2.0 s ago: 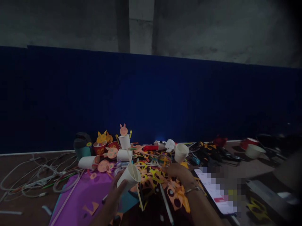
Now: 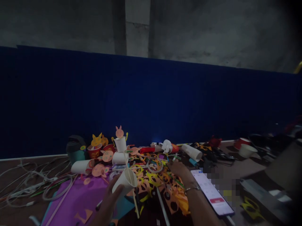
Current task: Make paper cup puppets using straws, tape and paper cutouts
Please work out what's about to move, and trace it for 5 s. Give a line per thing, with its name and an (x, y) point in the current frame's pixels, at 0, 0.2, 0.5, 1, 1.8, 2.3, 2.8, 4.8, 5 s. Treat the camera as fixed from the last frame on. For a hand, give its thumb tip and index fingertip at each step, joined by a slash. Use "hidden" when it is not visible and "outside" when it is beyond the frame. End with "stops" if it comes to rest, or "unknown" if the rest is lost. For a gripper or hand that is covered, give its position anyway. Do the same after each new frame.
white paper cup with holes: (126, 181) (126, 180) (124, 179) (123, 178) (135, 195) (135, 197) (133, 198) (123, 180) (122, 180)
thin wooden stick: (133, 190) (133, 190) (131, 182) (131, 179) (137, 190) (139, 184) (155, 161) hidden (149, 192)
left hand: (124, 182)/(124, 173) (124, 182)/(125, 173) (120, 179)/(121, 173) (125, 183)/(122, 173) (133, 205)/(131, 183) (131, 205)/(133, 186) (129, 201)/(129, 184) (121, 181)/(123, 175) unknown

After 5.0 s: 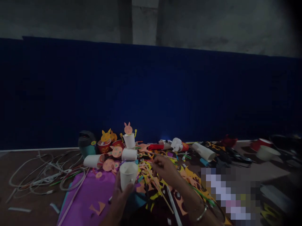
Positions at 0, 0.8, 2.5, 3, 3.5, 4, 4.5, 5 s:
thin wooden stick: (161, 193) (161, 191) (164, 192) (167, 192) (170, 191) (169, 191) (165, 190) hidden
right hand: (150, 164)/(151, 168) (156, 177)/(155, 177) (155, 173)/(153, 173) (153, 180)/(152, 186) (155, 181)/(153, 188) (154, 181)/(152, 187) (152, 183)/(150, 182) (154, 165)/(153, 167)

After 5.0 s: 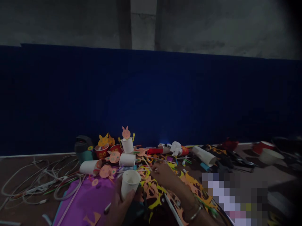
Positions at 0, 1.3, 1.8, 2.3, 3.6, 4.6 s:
white paper cup with holes: hidden (132, 186) (136, 188) stops
right hand: (152, 172)/(151, 174) (163, 174)/(161, 177) (162, 169)/(158, 168) (162, 168)/(160, 167) (155, 169)/(152, 169) (153, 172)/(152, 171)

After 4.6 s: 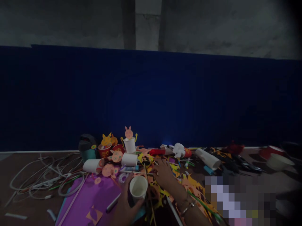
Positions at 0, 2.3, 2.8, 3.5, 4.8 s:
white paper cup with holes: (138, 189) (110, 186) stops
pale pink straw: hidden hidden hidden (153, 151) (139, 174)
left hand: (140, 196)/(132, 175) (115, 189)/(107, 170) (114, 193)/(109, 171) (146, 167)/(140, 153) (144, 162)/(143, 164)
right hand: (155, 172)/(154, 172) (159, 163)/(158, 163) (166, 161)/(164, 162) (162, 157)/(160, 157) (146, 216)/(142, 218)

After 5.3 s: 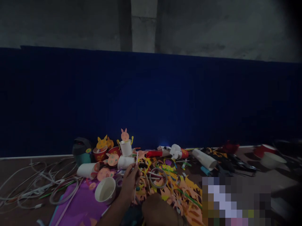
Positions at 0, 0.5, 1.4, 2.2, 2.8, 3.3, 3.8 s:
pale pink straw: (136, 177) (127, 162) (136, 181) (140, 171) (140, 168) (141, 171) (142, 170)
black-handled scissors: hidden (163, 177) (152, 167) (152, 167) (152, 167) (153, 169) hidden
left hand: (140, 166)/(139, 167) (131, 163)/(130, 162) (141, 164)/(141, 162) (145, 166)/(146, 171) (144, 165)/(143, 167) (145, 168)/(145, 171) (145, 169)/(146, 172)
right hand: (148, 219)/(146, 216) (168, 176)/(169, 180) (152, 170)/(155, 169) (153, 182)/(152, 172) (150, 181)/(149, 171) (151, 185)/(148, 175) unknown

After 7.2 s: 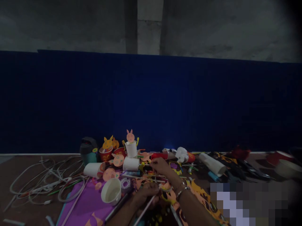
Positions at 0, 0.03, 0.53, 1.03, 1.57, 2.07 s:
pale pink straw: (146, 208) (146, 209) (146, 209) (147, 207) (150, 205) (155, 198)
left hand: (159, 189)/(159, 195) (159, 189)/(159, 195) (160, 191)/(158, 192) (159, 190)/(159, 192) (158, 186)/(158, 193) (151, 174)/(151, 182)
right hand: (151, 164)/(151, 169) (150, 163)/(150, 168) (151, 164)/(150, 166) (146, 165)/(147, 161) (153, 167)/(152, 167) unknown

